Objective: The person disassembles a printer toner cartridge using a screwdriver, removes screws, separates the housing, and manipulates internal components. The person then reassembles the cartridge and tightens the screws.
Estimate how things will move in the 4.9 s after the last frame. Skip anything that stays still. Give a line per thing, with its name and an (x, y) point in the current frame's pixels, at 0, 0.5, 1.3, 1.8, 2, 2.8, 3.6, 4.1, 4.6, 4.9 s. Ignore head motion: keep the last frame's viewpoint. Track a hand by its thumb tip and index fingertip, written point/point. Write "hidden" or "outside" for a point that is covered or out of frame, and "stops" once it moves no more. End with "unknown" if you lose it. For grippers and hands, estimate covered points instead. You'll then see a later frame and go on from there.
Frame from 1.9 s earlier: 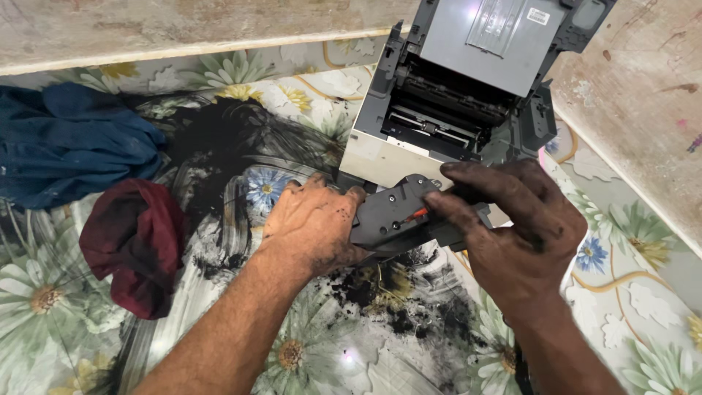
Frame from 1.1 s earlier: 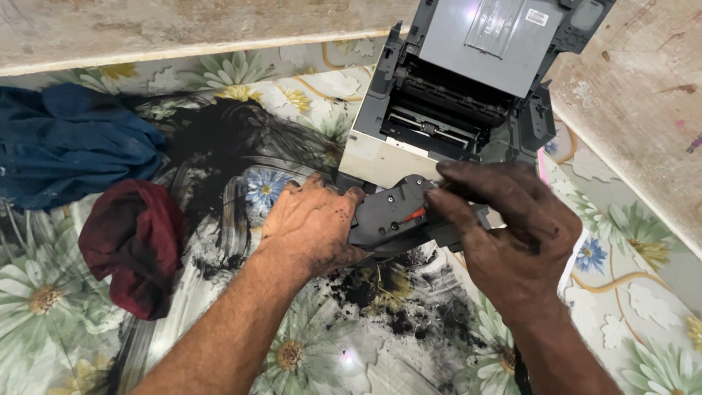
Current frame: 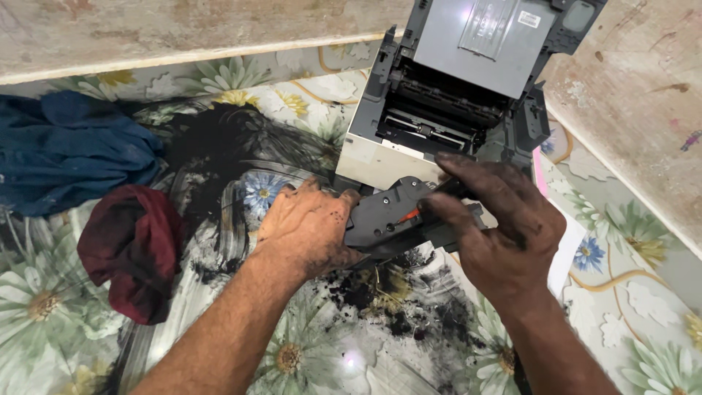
screwdriver with red shaft and black handle: (427, 206) (427, 206) (428, 205) (421, 208) (421, 209) (421, 201) (431, 201) (478, 185) (466, 187) (441, 190)
right hand: (428, 195)/(448, 158) (435, 193)/(451, 161) (433, 188)/(445, 164) (435, 191)/(444, 169) (426, 195)/(441, 164) (438, 193)/(434, 169) (444, 193)/(446, 164) (521, 194)/(539, 181) (480, 206)/(498, 208) (458, 196)/(469, 187)

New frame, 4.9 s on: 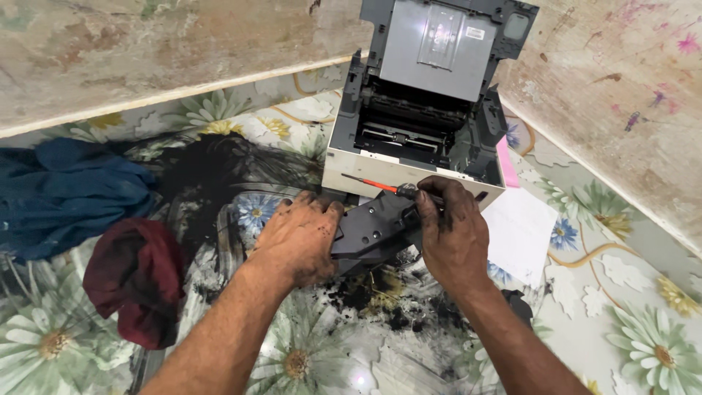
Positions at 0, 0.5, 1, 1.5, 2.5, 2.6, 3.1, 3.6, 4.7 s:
dark grey toner cartridge: (364, 230) (362, 233) (362, 240) (364, 247) (356, 248) (358, 243) (362, 242) stops
screwdriver with red shaft and black handle: (403, 191) (406, 196) (409, 197) (410, 206) (405, 202) (402, 200) (411, 189) (410, 202) (414, 217)
left hand: (333, 257)/(334, 214) (333, 263)/(295, 201) (336, 276)/(303, 223) (328, 294)/(298, 225) (333, 287)/(279, 219) (336, 286)/(285, 222) (336, 281)/(294, 216) (338, 276)/(296, 210) (333, 277)/(293, 211)
right hand: (417, 194)/(426, 185) (423, 196)/(427, 186) (425, 198)/(429, 188) (425, 204)/(429, 192) (417, 196)/(417, 190) (417, 197)/(417, 190) (429, 194)/(430, 185) (421, 223)/(431, 204) (424, 232)/(438, 222)

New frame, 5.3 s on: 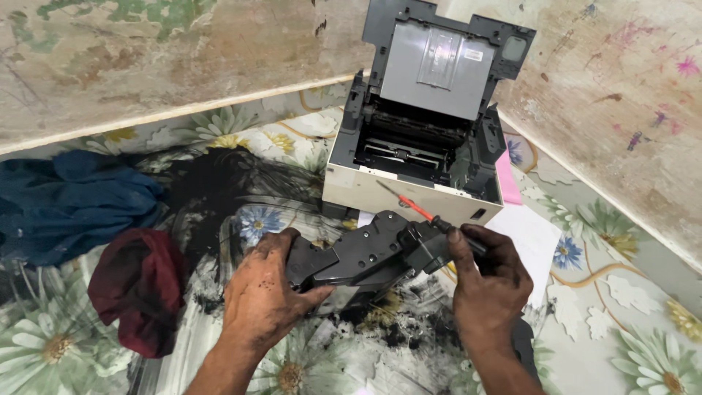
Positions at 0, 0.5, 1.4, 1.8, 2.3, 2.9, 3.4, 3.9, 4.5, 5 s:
screwdriver with red shaft and black handle: (440, 224) (404, 247) (397, 283) (402, 289) (429, 264) (462, 200) (421, 192) (416, 188) (420, 189) (413, 190)
left hand: (327, 295)/(293, 231) (327, 290)/(293, 230) (327, 290)/(290, 227) (327, 292)/(290, 229) (327, 295)/(289, 231) (325, 301)/(302, 232) (320, 302)/(319, 245) stops
right hand: (455, 238)/(465, 236) (417, 268)/(429, 258) (405, 301)/(415, 300) (406, 305)/(415, 296) (430, 284)/(446, 279) (463, 201)/(469, 188) (424, 185)/(449, 143) (421, 183)/(443, 141) (425, 182)/(450, 142) (421, 180)/(438, 144)

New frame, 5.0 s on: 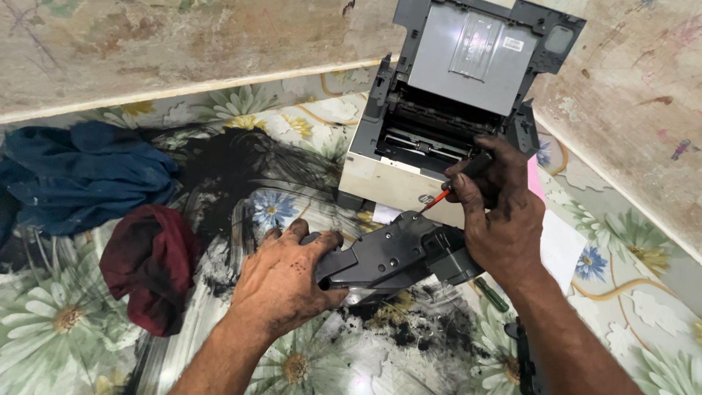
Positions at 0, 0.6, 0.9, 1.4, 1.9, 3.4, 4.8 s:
right hand: (461, 178)/(484, 140) (454, 177)/(464, 140) (458, 164)/(460, 138) (467, 157)/(471, 123) (462, 166)/(459, 132) (456, 169)/(464, 125) (442, 177)/(455, 134)

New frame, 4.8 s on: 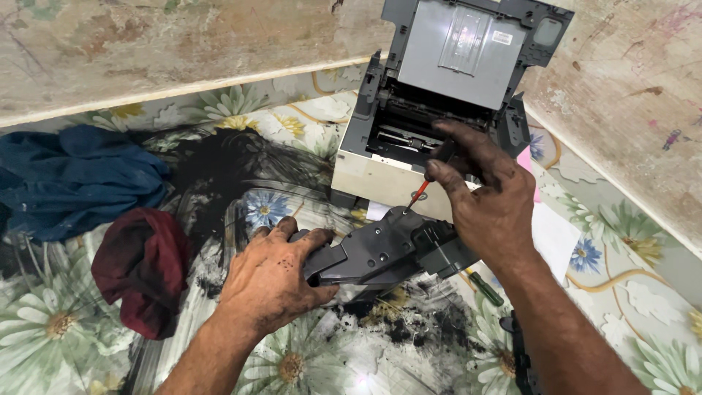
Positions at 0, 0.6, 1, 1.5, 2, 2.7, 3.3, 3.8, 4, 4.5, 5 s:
screwdriver with red shaft and black handle: (432, 176) (430, 176) (432, 178) (451, 167) (424, 197) (407, 197) stops
right hand: (430, 172)/(441, 128) (427, 173)/(440, 127) (426, 165)/(439, 129) (467, 149)/(490, 108) (418, 212)/(426, 197) (411, 215)/(431, 193) (409, 222)/(426, 197) (409, 215)/(426, 194) (407, 218)/(425, 191) (407, 217)/(423, 197) (411, 218)/(429, 197)

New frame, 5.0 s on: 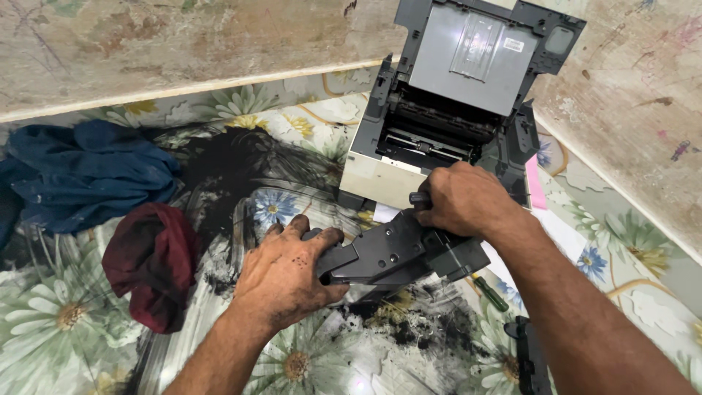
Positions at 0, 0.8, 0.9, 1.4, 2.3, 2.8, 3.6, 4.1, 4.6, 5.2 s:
dark grey toner cartridge: (384, 253) (383, 255) (382, 255) (382, 256) (384, 255) (381, 260) (376, 269) stops
screwdriver with red shaft and black handle: (420, 200) (412, 200) (413, 198) (413, 201) (422, 196) (386, 217) (378, 242) (372, 231) (376, 237) (378, 229)
right hand: (423, 220)/(441, 200) (419, 219)/(436, 196) (418, 220)/(435, 197) (419, 221)/(437, 201) (427, 220)/(437, 206) (392, 243)/(399, 229) (377, 254)/(367, 235) (367, 244)/(362, 226) (368, 249)/(358, 235) (364, 245)/(360, 228)

